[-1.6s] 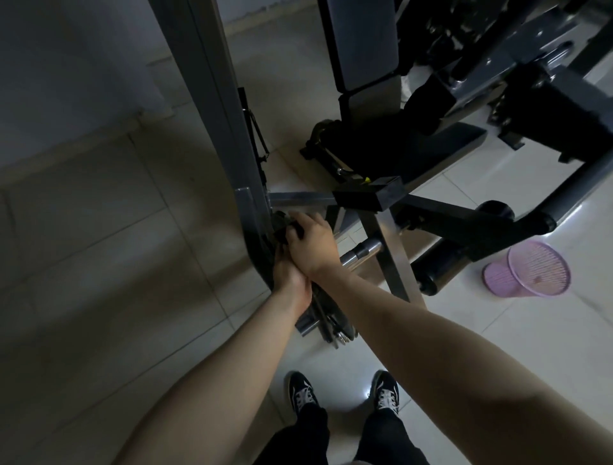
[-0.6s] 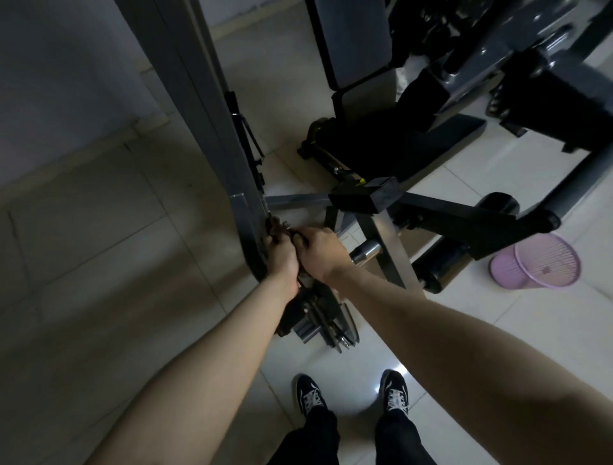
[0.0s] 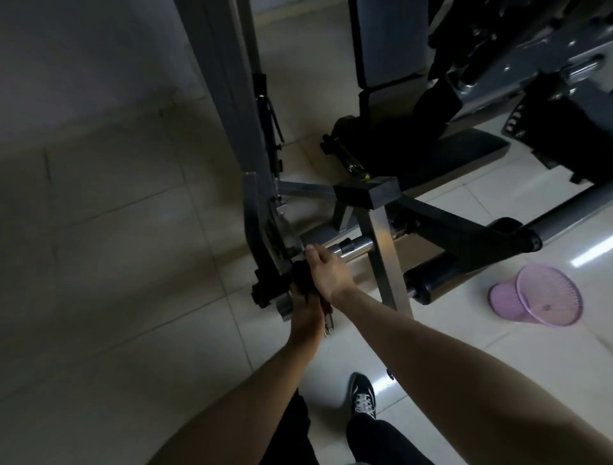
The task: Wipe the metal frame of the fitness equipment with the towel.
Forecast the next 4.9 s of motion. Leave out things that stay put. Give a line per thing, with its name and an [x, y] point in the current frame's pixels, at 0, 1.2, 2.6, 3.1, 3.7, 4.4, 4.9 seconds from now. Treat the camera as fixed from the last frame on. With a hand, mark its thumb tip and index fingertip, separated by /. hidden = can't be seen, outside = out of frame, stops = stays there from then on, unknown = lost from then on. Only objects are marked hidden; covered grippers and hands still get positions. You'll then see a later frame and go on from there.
dark red towel: [303, 276] [217, 235] [278, 168] [349, 180] [349, 198] [361, 177] [356, 187]
left hand: [313, 288]/[312, 280] [209, 209]/[218, 212] [291, 159]/[296, 160] [354, 172]/[367, 173] [355, 181]/[356, 182] [362, 179]/[368, 179] [358, 182]/[365, 181]
right hand: [310, 245]/[300, 251] [210, 203]/[210, 210] [290, 150]/[292, 140] [366, 172]/[388, 170] [367, 185]/[396, 172] [372, 178]/[398, 178] [373, 182]/[396, 182]

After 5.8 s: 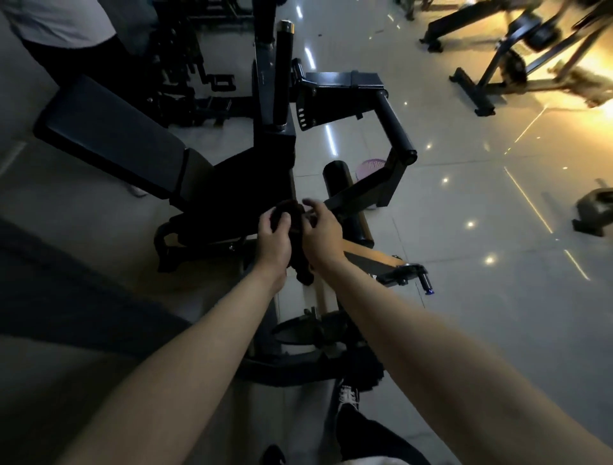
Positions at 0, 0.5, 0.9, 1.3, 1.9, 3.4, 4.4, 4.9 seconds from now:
dark red towel: [294, 232] [336, 331] [408, 389] [374, 365] [360, 368] [337, 377] [226, 362] [207, 362]
left hand: [284, 214]/[281, 206] [329, 327]/[340, 315] [347, 371]/[351, 352] [343, 384]/[349, 357] [339, 390]/[348, 357] [332, 394]/[337, 369] [231, 372]/[237, 357] [219, 375]/[223, 354]
right hand: [304, 215]/[304, 201] [340, 324]/[344, 309] [423, 380]/[421, 372] [351, 377]/[356, 351] [355, 376]/[362, 353] [336, 393]/[332, 374] [256, 380]/[257, 360] [260, 376]/[259, 367]

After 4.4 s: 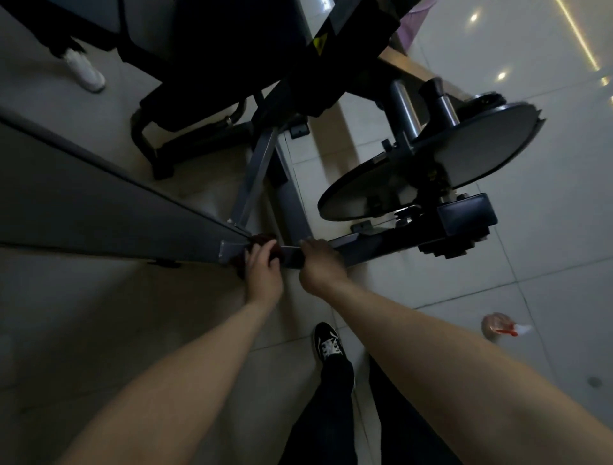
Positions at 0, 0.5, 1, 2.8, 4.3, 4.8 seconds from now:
dark red towel: [262, 251] [240, 254] [239, 255] [326, 253] [255, 247] [319, 249]
left hand: [272, 260]/[274, 243] [258, 266]/[256, 244] [259, 267]/[259, 244] [334, 271]/[334, 242] [267, 252]/[257, 237] [336, 263]/[329, 241]
right hand: [306, 264]/[301, 243] [309, 259]/[305, 250] [316, 259]/[310, 250] [378, 265]/[371, 269] [334, 262]/[326, 276] [345, 267]/[338, 275]

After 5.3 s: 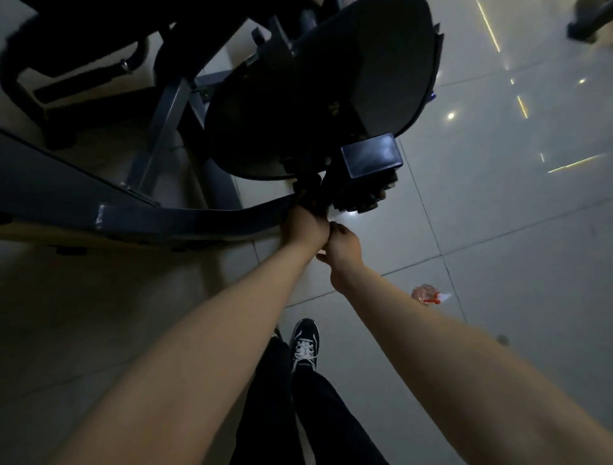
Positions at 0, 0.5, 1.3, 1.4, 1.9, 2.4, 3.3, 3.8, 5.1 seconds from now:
dark red towel: [309, 194] [347, 197] [378, 142] [390, 132] [402, 146] [382, 140] outside outside [380, 142]
left hand: [324, 210]/[316, 200] [335, 175]/[338, 163] [348, 155]/[351, 132] [346, 158]/[350, 134] [346, 157]/[347, 143] [345, 157]/[345, 142] [348, 57]/outside [338, 84]/[326, 1] [330, 178]/[325, 143]
right hand: [329, 231]/[315, 230] [374, 203]/[357, 212] [357, 161]/[358, 147] [351, 166]/[349, 153] [396, 146]/[411, 120] [385, 120]/[385, 123] outside outside [363, 176]/[364, 147]

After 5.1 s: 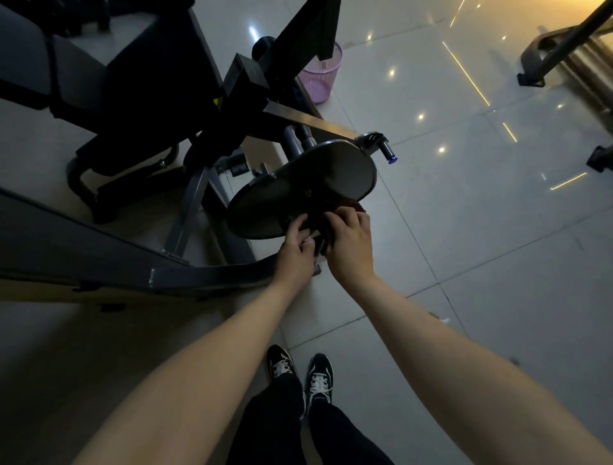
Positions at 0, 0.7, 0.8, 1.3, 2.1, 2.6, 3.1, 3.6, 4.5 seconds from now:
dark red towel: [339, 213] [259, 272] [242, 276] [186, 274] [300, 251] [319, 310] [314, 297] [321, 271] [318, 264]
left hand: [309, 240]/[304, 216] [256, 261]/[255, 250] [235, 270]/[235, 260] [190, 279]/[183, 264] [311, 254]/[304, 239] [310, 303]/[311, 295] [310, 297]/[301, 287] [324, 276]/[310, 261] [316, 268]/[306, 254]
right hand: [330, 236]/[329, 217] [263, 265]/[257, 257] [242, 275]/[240, 262] [250, 281]/[247, 262] [318, 267]/[312, 260] [333, 311]/[328, 303] [326, 296]/[322, 292] [332, 269]/[332, 263] [332, 260]/[330, 250]

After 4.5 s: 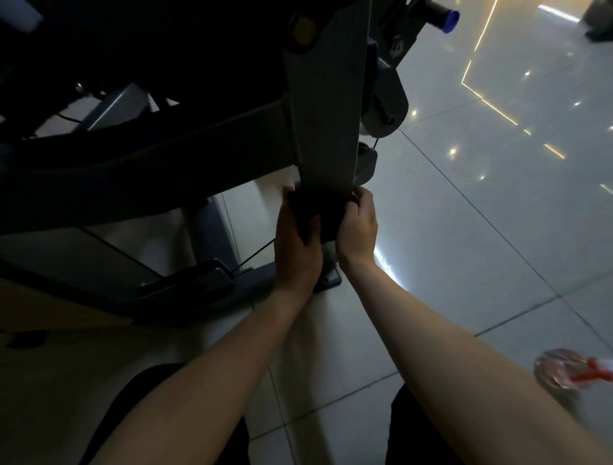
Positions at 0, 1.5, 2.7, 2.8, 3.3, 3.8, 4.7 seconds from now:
dark red towel: [321, 213] [321, 229] [316, 205] [318, 211] [319, 212] [319, 229] [336, 184]
left hand: [314, 213]/[293, 188] [317, 232]/[308, 224] [325, 200]/[290, 172] [325, 206]/[295, 177] [325, 205]/[299, 187] [320, 225]/[316, 226] [298, 197]/[298, 196]
right hand: [350, 203]/[347, 189] [350, 205]/[339, 191] [350, 196]/[338, 196] [348, 198]/[338, 194] [343, 200]/[337, 193] [342, 206]/[352, 198] [335, 185]/[352, 174]

